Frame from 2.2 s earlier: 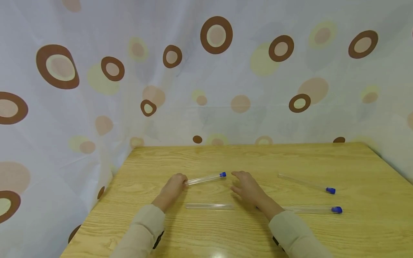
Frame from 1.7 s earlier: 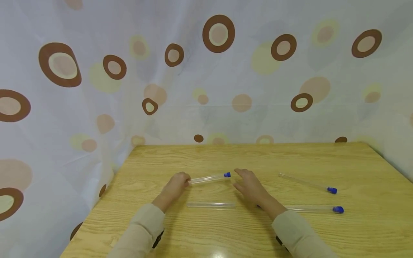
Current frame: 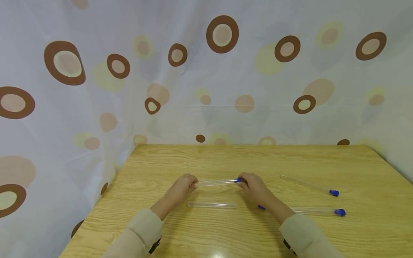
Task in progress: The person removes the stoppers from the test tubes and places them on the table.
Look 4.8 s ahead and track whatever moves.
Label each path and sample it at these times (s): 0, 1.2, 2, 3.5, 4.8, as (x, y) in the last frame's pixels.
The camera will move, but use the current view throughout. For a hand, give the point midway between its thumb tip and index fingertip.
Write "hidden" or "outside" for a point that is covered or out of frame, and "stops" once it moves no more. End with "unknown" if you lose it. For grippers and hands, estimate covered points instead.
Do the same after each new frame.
clear glass test tube: (216, 183) (217, 186) (221, 189) (224, 193) (225, 193)
blue stopper: (239, 180) (242, 184) (246, 189) (249, 191) (249, 194)
left hand: (203, 183) (205, 185) (207, 189) (208, 193) (209, 192)
right hand: (241, 180) (245, 185) (248, 190) (252, 191) (253, 195)

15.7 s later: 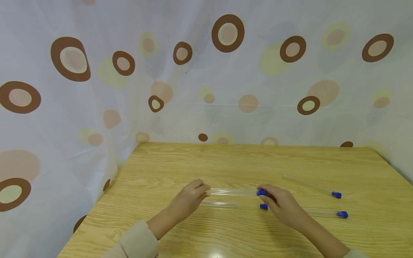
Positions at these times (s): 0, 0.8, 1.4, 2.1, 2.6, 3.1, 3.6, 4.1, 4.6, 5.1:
clear glass test tube: (232, 192) (230, 191) (227, 188) (221, 186) (219, 187) (219, 188) (220, 190) stops
left hand: (215, 190) (213, 188) (211, 187) (207, 184) (206, 185) (208, 187) (209, 188) stops

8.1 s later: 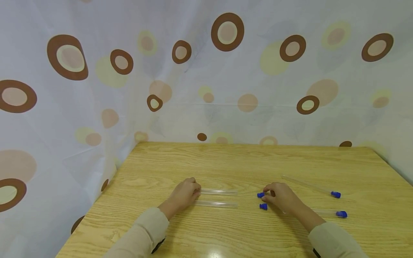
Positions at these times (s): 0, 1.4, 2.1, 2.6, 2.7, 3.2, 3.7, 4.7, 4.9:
left hand: (206, 190) (210, 186) (222, 190) (226, 191) (228, 192) (239, 193) (250, 196) (270, 200) (274, 201)
right hand: (264, 193) (270, 194) (275, 199) (285, 200) (288, 201) (298, 203) (309, 205) (329, 210) (332, 211)

